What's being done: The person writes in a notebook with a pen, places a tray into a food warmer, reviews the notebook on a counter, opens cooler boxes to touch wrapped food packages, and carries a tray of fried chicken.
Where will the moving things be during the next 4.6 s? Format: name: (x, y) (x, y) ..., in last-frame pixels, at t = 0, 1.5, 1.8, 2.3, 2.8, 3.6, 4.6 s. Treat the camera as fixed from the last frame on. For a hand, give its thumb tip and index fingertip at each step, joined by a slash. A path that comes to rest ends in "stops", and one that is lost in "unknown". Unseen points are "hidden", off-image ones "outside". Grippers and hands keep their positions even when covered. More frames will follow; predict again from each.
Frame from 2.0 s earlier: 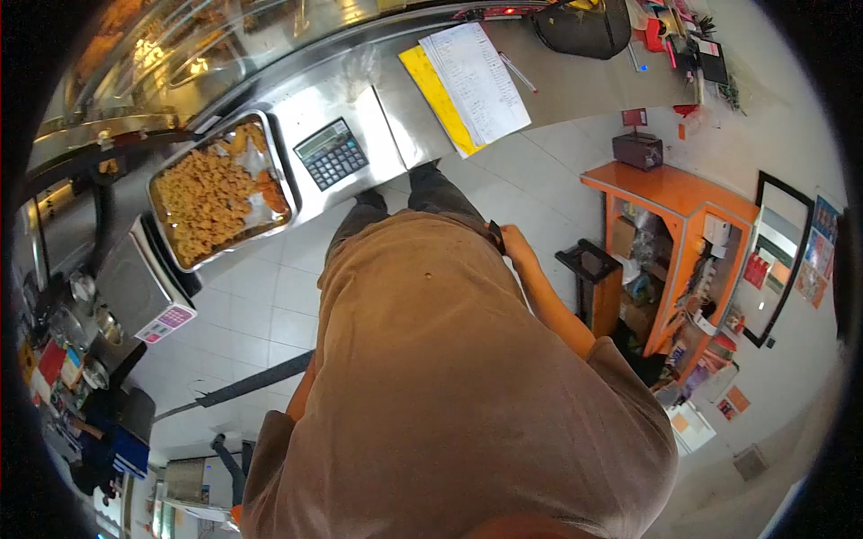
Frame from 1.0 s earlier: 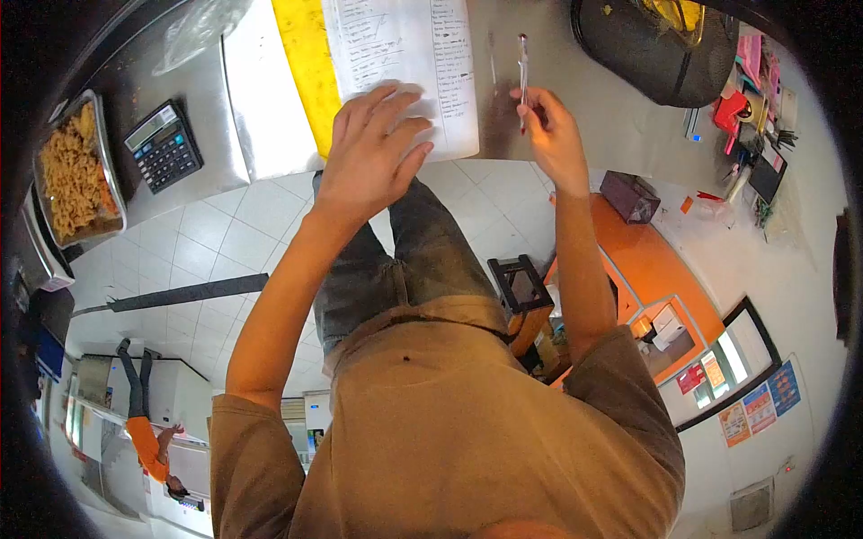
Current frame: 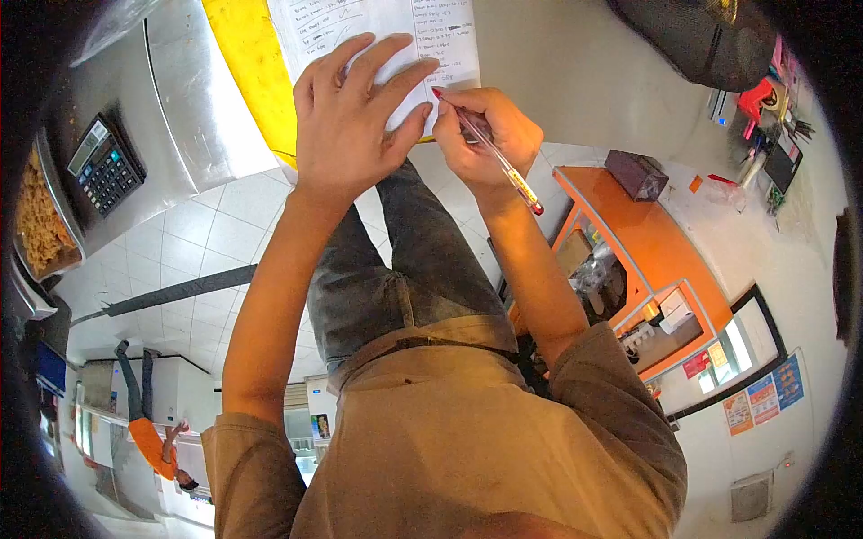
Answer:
left hand: (419, 107)/(431, 69) (422, 105)/(431, 68) (423, 106)/(432, 68) (421, 106)/(433, 67) (425, 108)/(433, 67) (421, 108)/(432, 67) (404, 120)/(402, 81)
right hand: (444, 106)/(452, 97) (449, 102)/(461, 95) (458, 102)/(469, 96) (456, 102)/(464, 95) (457, 99)/(469, 94) (455, 112)/(463, 105) (455, 109)/(452, 100)

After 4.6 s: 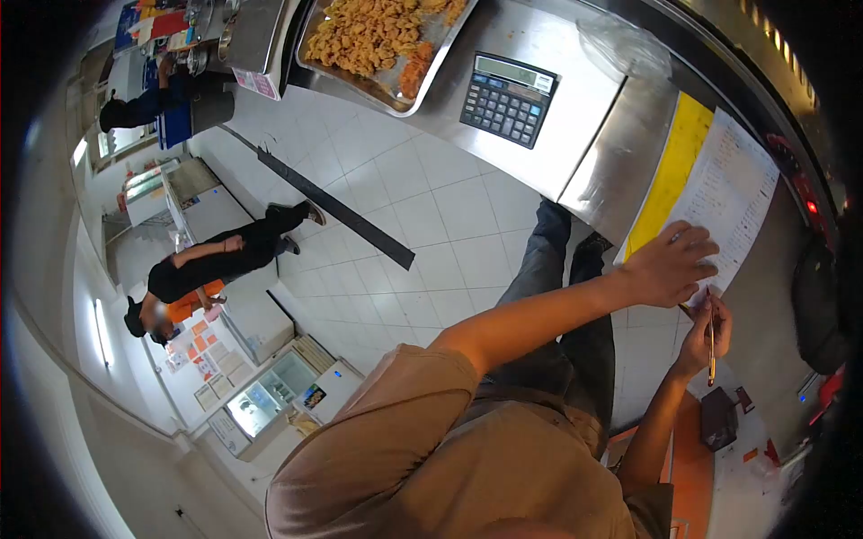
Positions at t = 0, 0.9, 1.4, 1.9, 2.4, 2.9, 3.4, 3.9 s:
clear pen with red ends: (711, 337) (717, 345) (713, 341) (715, 340) (716, 342) (716, 344) (721, 354) (722, 356)
left hand: (695, 291)/(711, 271) (707, 292)/(728, 277) stops
right hand: (709, 304)/(710, 297) (715, 305)/(722, 304) (713, 303)/(721, 299) (715, 303)/(722, 301) (716, 304)/(722, 304) (718, 305)/(723, 305) (725, 314)/(728, 310) (728, 318)/(733, 313)

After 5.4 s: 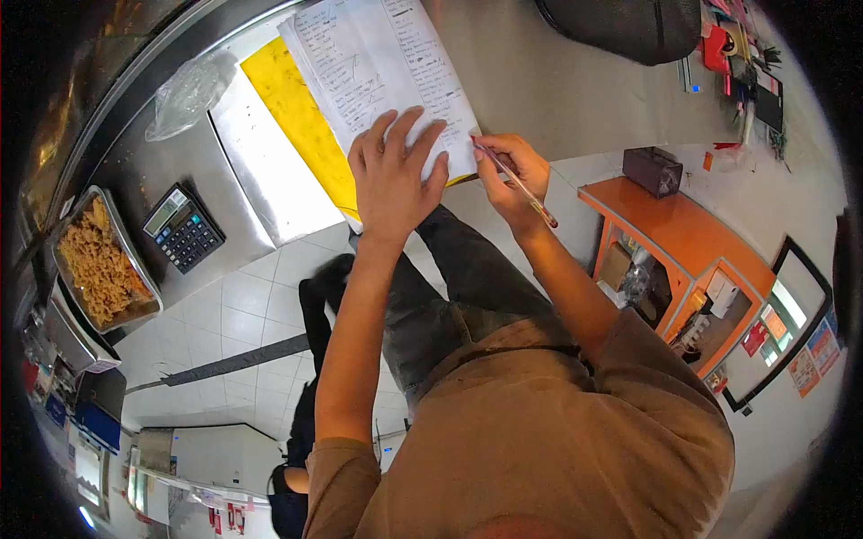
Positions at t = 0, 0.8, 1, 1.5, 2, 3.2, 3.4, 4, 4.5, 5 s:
clear pen with red ends: (514, 179) (504, 185) (504, 184) (511, 207) hidden hidden hidden hidden (494, 69) (464, 53)
left hand: (441, 158)/(440, 127) (440, 157)/(441, 126) (438, 159)/(437, 127) (435, 163)/(432, 128) (432, 156)/(426, 117) (452, 123)/(455, 74) (434, 152)/(432, 90) (446, 240)/(443, 224) (306, 311)/(311, 309) (324, 341)/(321, 319)
right hand: (479, 154)/(482, 142) (470, 158)/(472, 148) (469, 155)/(470, 146) (474, 188)/(474, 172) (518, 263)/(522, 250) (512, 247)/(508, 226) (512, 235)/(508, 214) (544, 207)/(541, 197) (509, 113)/(528, 117) (488, 151)/(494, 148)

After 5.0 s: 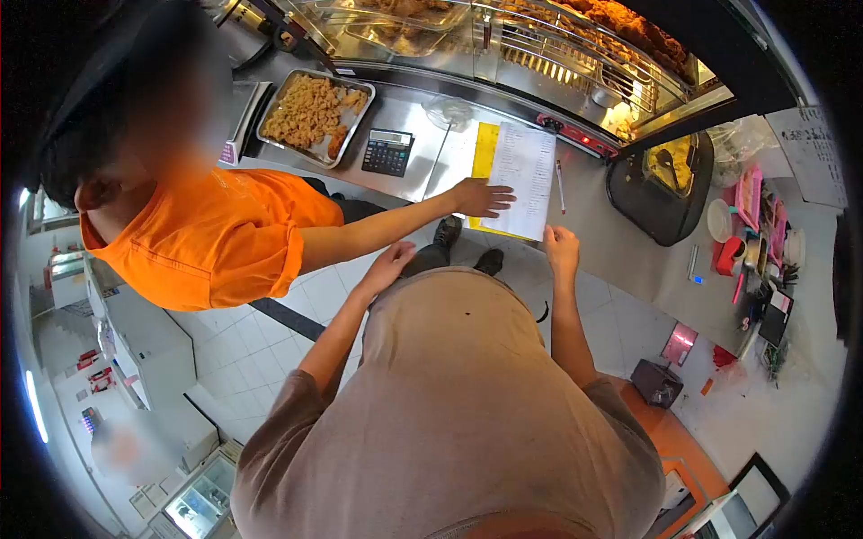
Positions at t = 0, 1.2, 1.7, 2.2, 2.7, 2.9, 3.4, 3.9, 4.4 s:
clear plastic glove: (448, 115) (450, 108) (459, 194) (563, 271) (597, 341) (602, 305) (582, 186) (568, 167) (582, 201)
left hand: (414, 250)/(414, 248) (441, 245)/(447, 243) (446, 203)/(447, 176) (553, 276)/(561, 266) (580, 342)/(579, 329) (581, 327)/(605, 307) (559, 171)/(569, 159) (554, 116)/(590, 139) (626, 155)/(622, 162)
right hand: (547, 227)/(550, 233) (441, 139)/(437, 131) (466, 211)/(480, 207) (560, 290)/(576, 284) (611, 329)/(608, 327) (616, 297)/(621, 304) (617, 194)/(621, 171) (629, 167)/(615, 134) (643, 192)/(593, 164)

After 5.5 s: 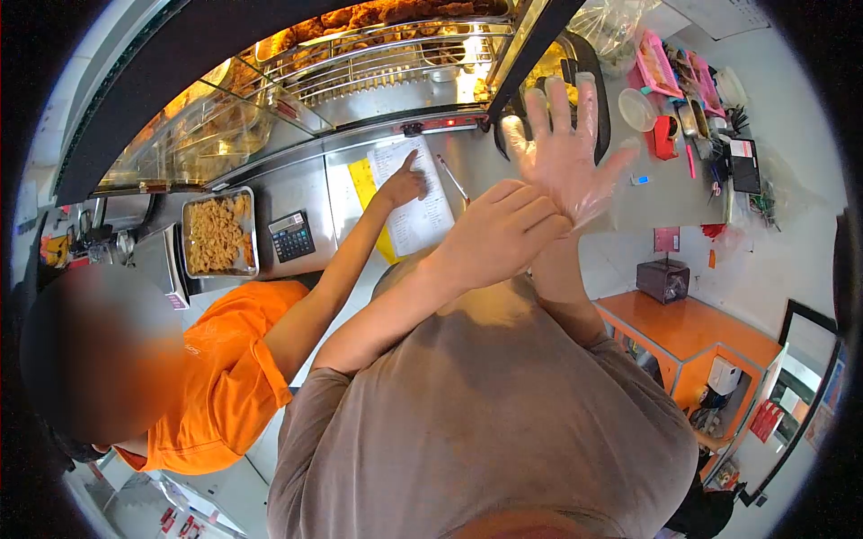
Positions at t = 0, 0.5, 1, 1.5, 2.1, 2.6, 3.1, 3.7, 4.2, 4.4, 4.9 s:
clear plastic glove: (566, 151) (493, 81) (455, 97) (468, 127) (465, 99) (485, 137) (493, 60) (482, 52) (475, 51) stops
metal tray of large fried chicken pieces: (380, 27) (380, 27) (365, 33) (377, 47) (382, 53) (389, 58) (377, 61) (371, 44) stops
left hand: (549, 236)/(562, 226) (427, 231)/(426, 229) (361, 258)/(375, 251) (361, 216)/(372, 210) (374, 111)/(384, 130) (328, 136)/(343, 146) stops
right hand: (639, 149)/(586, 86) (484, 32)/(476, 37) (441, 48)/(438, 57) (443, 70)/(438, 78) (430, 64)/(426, 65) (448, 111)/(461, 90) (463, 64)/(438, 43) (464, 68)/(459, 65) (456, 68)/(455, 68) (450, 70)/(444, 63) (455, 67)/(449, 68)

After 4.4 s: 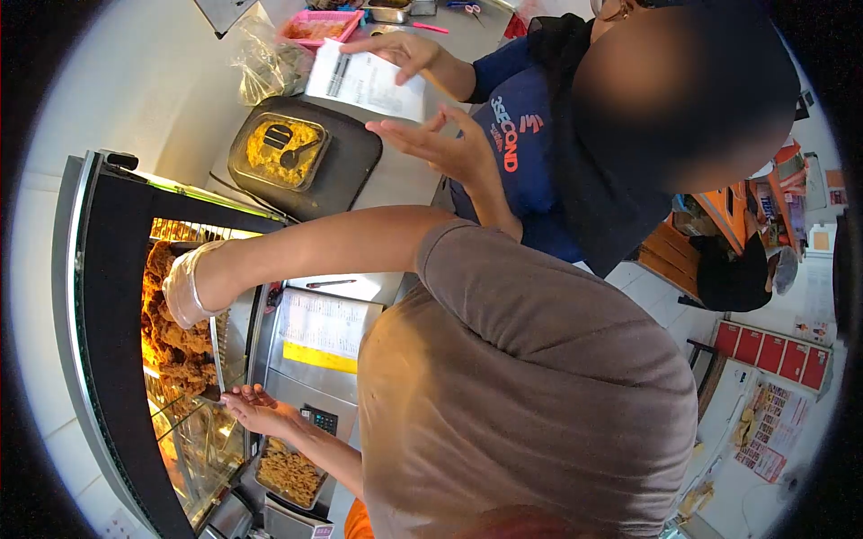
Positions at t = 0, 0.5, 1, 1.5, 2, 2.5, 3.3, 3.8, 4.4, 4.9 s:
clear plastic glove: (189, 284) (187, 287) (186, 290) (191, 289) (183, 282) (188, 267) (181, 251) (190, 221) (199, 223) (189, 248)
metal tray of large fried chicken pieces: (181, 323) (179, 325) (178, 328) (189, 343) (190, 334) (189, 333) (190, 331) (188, 337) stops
right hand: (199, 307)/(195, 306) (196, 307)/(196, 309) (194, 310)/(193, 312) (192, 318)/(193, 311) (186, 307)/(180, 314) (185, 290)/(180, 296) (182, 287)/(166, 285) (177, 255)/(168, 252) (178, 246)/(164, 245) (164, 276)/(159, 257)

